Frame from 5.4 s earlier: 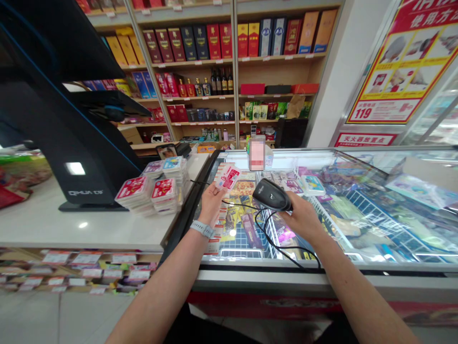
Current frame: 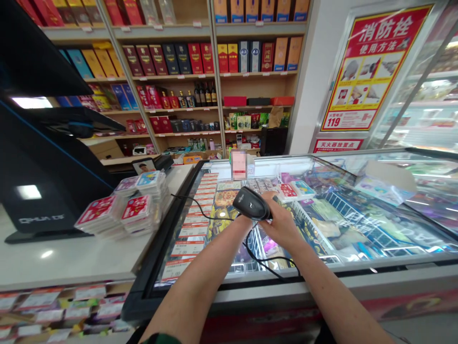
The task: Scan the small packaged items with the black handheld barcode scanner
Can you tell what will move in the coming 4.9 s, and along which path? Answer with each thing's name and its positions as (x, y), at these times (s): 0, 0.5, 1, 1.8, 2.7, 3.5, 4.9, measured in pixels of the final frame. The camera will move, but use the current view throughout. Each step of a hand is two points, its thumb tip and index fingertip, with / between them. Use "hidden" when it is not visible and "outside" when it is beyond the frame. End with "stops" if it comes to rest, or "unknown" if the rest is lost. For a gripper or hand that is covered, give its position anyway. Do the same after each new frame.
small clear pack with red label: (136, 207) (136, 207) (136, 207) (135, 205) (160, 205) (211, 202) (205, 198)

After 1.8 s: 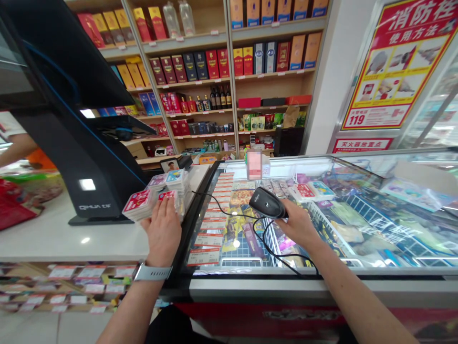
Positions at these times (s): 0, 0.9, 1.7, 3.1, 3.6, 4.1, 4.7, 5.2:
black handheld barcode scanner: (268, 204) (268, 203) (269, 202) (269, 202) (257, 192) (254, 200) stops
small clear pack with red label: (166, 198) (187, 199) (229, 198) (223, 194) (220, 187) (225, 189) stops
left hand: (177, 213)/(174, 197) (181, 213)/(189, 200) (225, 202)/(229, 192) (227, 202)/(224, 193) (223, 195)/(222, 193) (226, 196)/(220, 192) (225, 195)/(222, 188) (225, 196)/(222, 189)
right hand: (278, 215)/(273, 205) (279, 215)/(274, 206) (279, 215)/(275, 204) (278, 213)/(276, 204) (267, 203)/(261, 193) (266, 209)/(259, 199) stops

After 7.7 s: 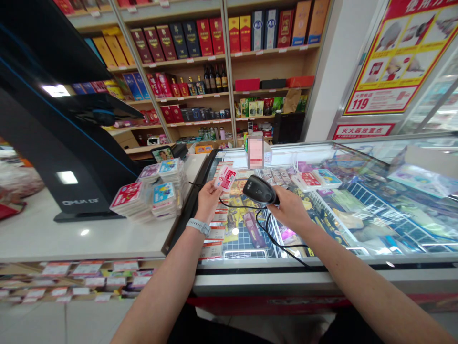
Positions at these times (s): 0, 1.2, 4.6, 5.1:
small clear pack with red label: (225, 178) (226, 178) (308, 177) (308, 177)

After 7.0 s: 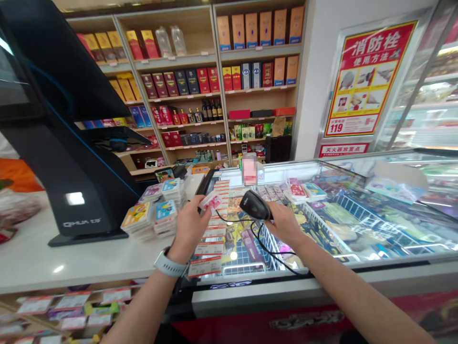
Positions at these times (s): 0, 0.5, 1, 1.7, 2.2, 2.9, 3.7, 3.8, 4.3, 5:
small clear pack with red label: (210, 200) (229, 206) (226, 203) (222, 198) (222, 195) stops
left hand: (209, 207)/(207, 200) (228, 208)/(229, 206) unknown

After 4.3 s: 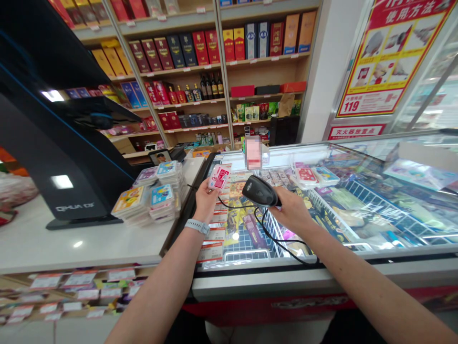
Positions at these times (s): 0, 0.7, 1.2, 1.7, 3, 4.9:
black handheld barcode scanner: (261, 192) (261, 192) (261, 192) (261, 192) (260, 193) (274, 183)
small clear pack with red label: (219, 178) (219, 177) (218, 178) (218, 178) (218, 177) (318, 164)
left hand: (221, 190)/(215, 178) (221, 189)/(215, 178) (221, 189)/(215, 178) (221, 189)/(215, 178) (221, 189)/(214, 178) (314, 173)/(318, 168)
right hand: (272, 203)/(267, 195) (272, 204)/(268, 196) (272, 204)/(268, 196) (272, 204)/(268, 196) (272, 204)/(268, 196) (284, 196)/(282, 182)

